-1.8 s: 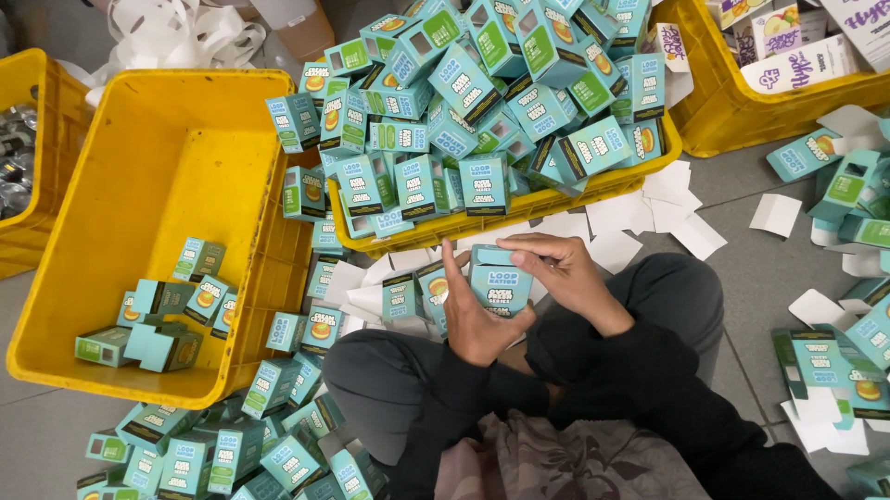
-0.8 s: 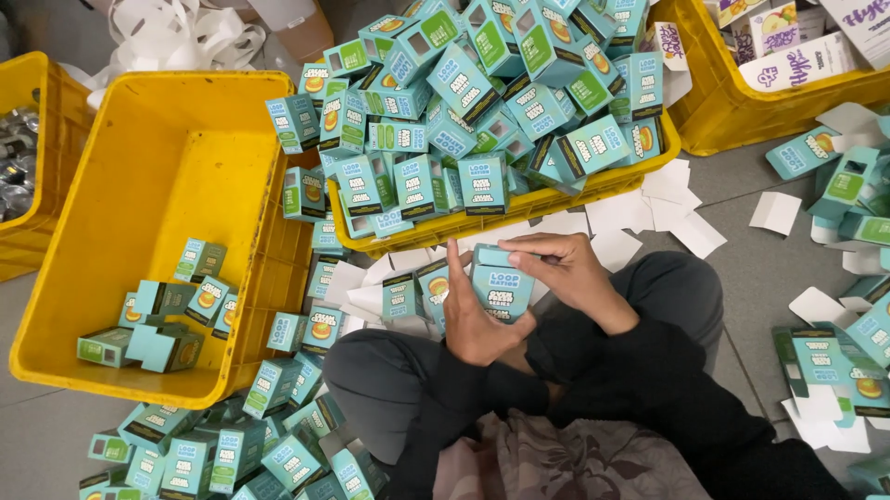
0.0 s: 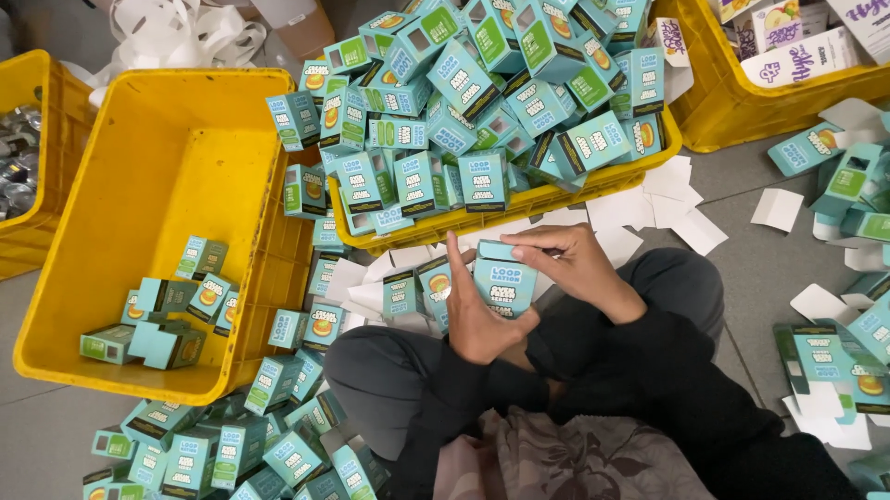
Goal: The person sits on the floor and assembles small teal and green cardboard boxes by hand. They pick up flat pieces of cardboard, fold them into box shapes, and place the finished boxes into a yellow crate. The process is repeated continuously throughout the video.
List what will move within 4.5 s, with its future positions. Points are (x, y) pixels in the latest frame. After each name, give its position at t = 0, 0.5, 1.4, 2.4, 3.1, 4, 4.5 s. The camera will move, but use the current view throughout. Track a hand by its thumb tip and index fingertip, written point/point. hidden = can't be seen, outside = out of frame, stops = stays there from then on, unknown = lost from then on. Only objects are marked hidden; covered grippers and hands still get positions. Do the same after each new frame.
teal cardboard box: (505, 278) (507, 282) (506, 281) (505, 275) (501, 290) (522, 268) (576, 181)
left hand: (532, 308)/(447, 234) (531, 312)/(472, 242) (539, 300)/(485, 237) (545, 290)/(489, 252) (535, 305)/(492, 269) (529, 264)/(500, 221) (472, 291)/(441, 244)
right hand: (516, 253)/(506, 237) (525, 261)/(509, 246) (519, 283)/(505, 242) (517, 272)/(508, 252) (521, 285)/(508, 262) (535, 248)/(524, 228) (606, 168)/(603, 125)

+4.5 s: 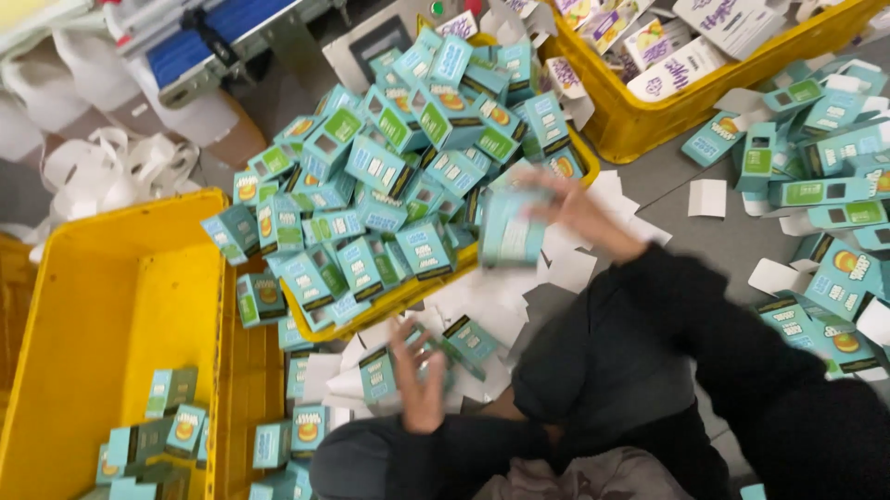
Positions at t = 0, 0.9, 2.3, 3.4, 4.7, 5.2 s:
teal cardboard box: (513, 226) (403, 52) (439, 61) hidden hidden hidden
teal cardboard box: hidden hidden hidden (568, 249) (393, 346) (407, 351)
teal cardboard box: hidden hidden hidden (606, 219) (585, 230) (585, 230)
left hand: (439, 360)/(399, 320) (347, 380)/(333, 373) (344, 372)/(330, 365) (438, 357)/(403, 336) (425, 362)/(383, 341) (439, 365)/(403, 342)
right hand: (528, 217)/(515, 180) (422, 48)/(384, 18) (764, 210)/(806, 168) (563, 257)/(553, 222) (496, 333)/(496, 319) (500, 338)/(513, 335)

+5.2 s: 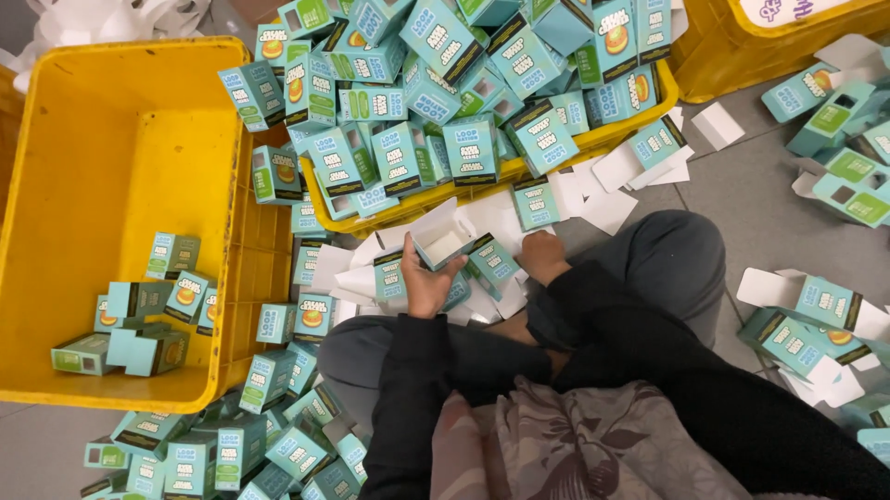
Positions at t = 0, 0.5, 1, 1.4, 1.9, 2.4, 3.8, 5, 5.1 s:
teal cardboard box: (438, 240) (442, 238) (436, 238) (459, 244) (471, 246) (459, 240) (486, 272) (474, 250) (473, 248)
teal cardboard box: (535, 204) (533, 200) (612, 195) (608, 111) (587, 113) stops
left hand: (469, 260)/(435, 231) (468, 261)/(435, 230) (466, 259)/(428, 227) (485, 264)/(454, 231) (499, 269)/(470, 237) (490, 261)/(454, 237) (493, 307)/(486, 263) (496, 273)/(468, 241) (487, 265)/(457, 238)
right hand: (520, 249)/(534, 249) (525, 227)/(553, 199) (608, 200)/(644, 188) (605, 155)/(647, 103) (565, 212)/(573, 205) (523, 240)/(536, 218) (513, 249)/(515, 230) (568, 203)/(569, 178) (586, 188)/(582, 165)

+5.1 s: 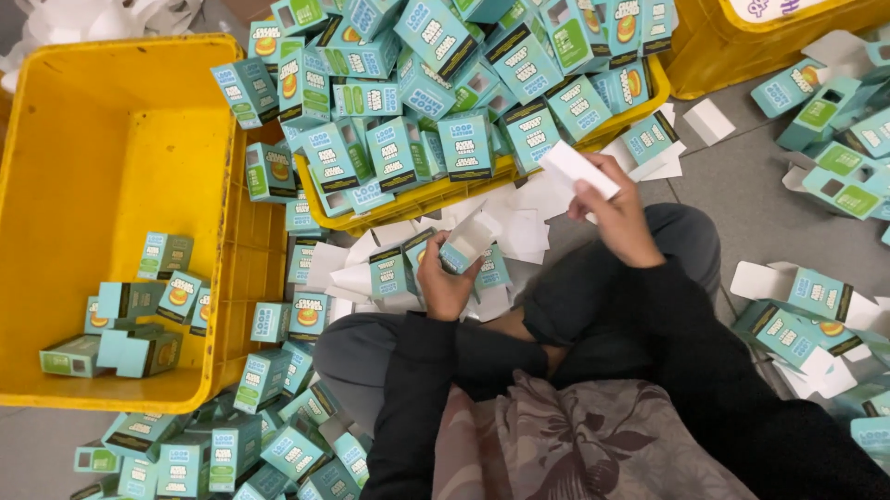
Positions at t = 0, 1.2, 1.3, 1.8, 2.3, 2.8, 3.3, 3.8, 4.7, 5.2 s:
teal cardboard box: (467, 244) (475, 250) (478, 250) (469, 251) (465, 253) (465, 255) (470, 256) (477, 258) (506, 292) (506, 278)
left hand: (481, 261)/(451, 234) (464, 255)/(470, 235) (467, 256)/(468, 234) (477, 254)/(463, 233) (483, 256)/(461, 233) (475, 254)/(459, 240) (475, 254)/(461, 241) (508, 278)/(456, 238) (493, 271)/(484, 261) (498, 257)/(488, 243)
right hand: (578, 180)/(574, 158) (486, 257)/(478, 255) (488, 261)/(479, 257) (484, 252)/(478, 264) (479, 250)/(468, 244) (479, 245)/(464, 253) (478, 254)/(481, 267) (531, 235)/(527, 211) (511, 263)/(509, 249) (511, 236)/(532, 236)

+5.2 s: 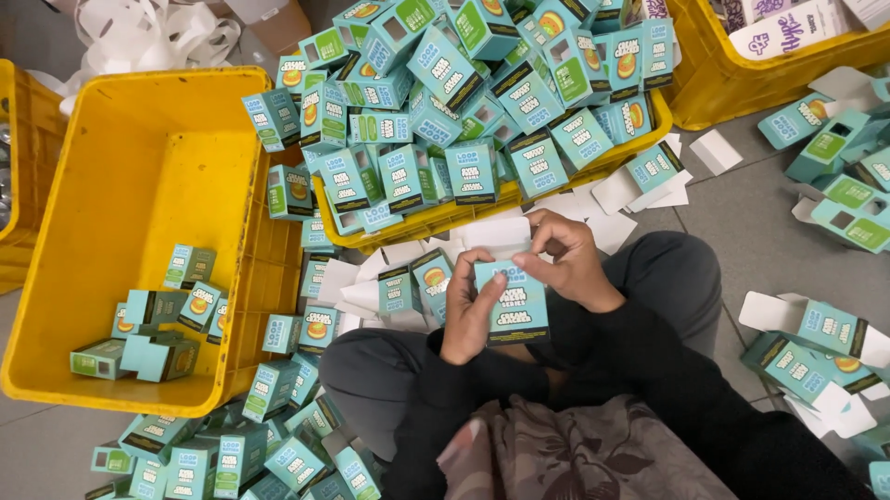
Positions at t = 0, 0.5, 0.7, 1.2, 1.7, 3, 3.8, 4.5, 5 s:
teal cardboard box: (510, 299) (506, 279) (505, 278) (504, 280) (504, 286) (496, 298) (86, 302) hidden hidden
left hand: (502, 278)/(494, 264) (537, 289)/(460, 232) (535, 291)/(464, 231) (511, 269)/(475, 230) (503, 268)/(480, 235) (495, 280)/(479, 270) (122, 298)/(63, 284) (412, 268)/(400, 247) (416, 278)/(404, 255)
right hand: (516, 258)/(537, 259) (514, 243)/(518, 256) (502, 252)/(493, 228) (506, 245)/(491, 239) (503, 266)/(487, 247) (496, 269)/(487, 267) (637, 253)/(633, 237) (651, 193)/(674, 159) (634, 190)/(674, 148)

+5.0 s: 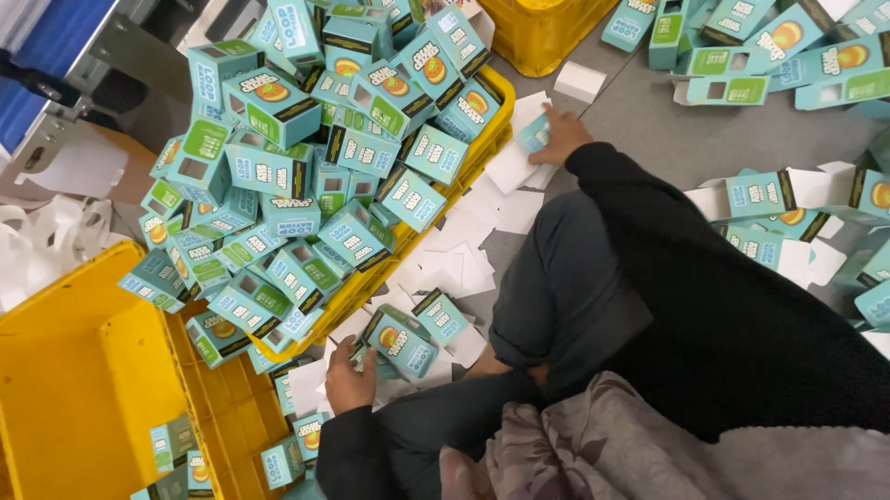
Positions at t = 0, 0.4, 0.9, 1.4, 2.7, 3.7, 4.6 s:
teal cardboard box: (533, 136) (525, 167) (407, 327) (411, 317) (442, 304) (415, 322) (425, 386)
white cardboard insert: hidden hidden hidden (540, 160) (464, 303) (435, 335) (432, 358)
left hand: (373, 353)/(352, 337) (471, 313)/(444, 295) (438, 316)/(397, 310) (441, 317)/(402, 316) (469, 300)/(432, 282) (439, 301)/(402, 296) (465, 391)/(387, 358)
right hand: (531, 160)/(546, 102) (545, 194)/(537, 152) (527, 172)/(516, 148) (561, 153)/(530, 147) (484, 292)/(449, 309) (432, 310)/(424, 311) (481, 366)/(443, 326)

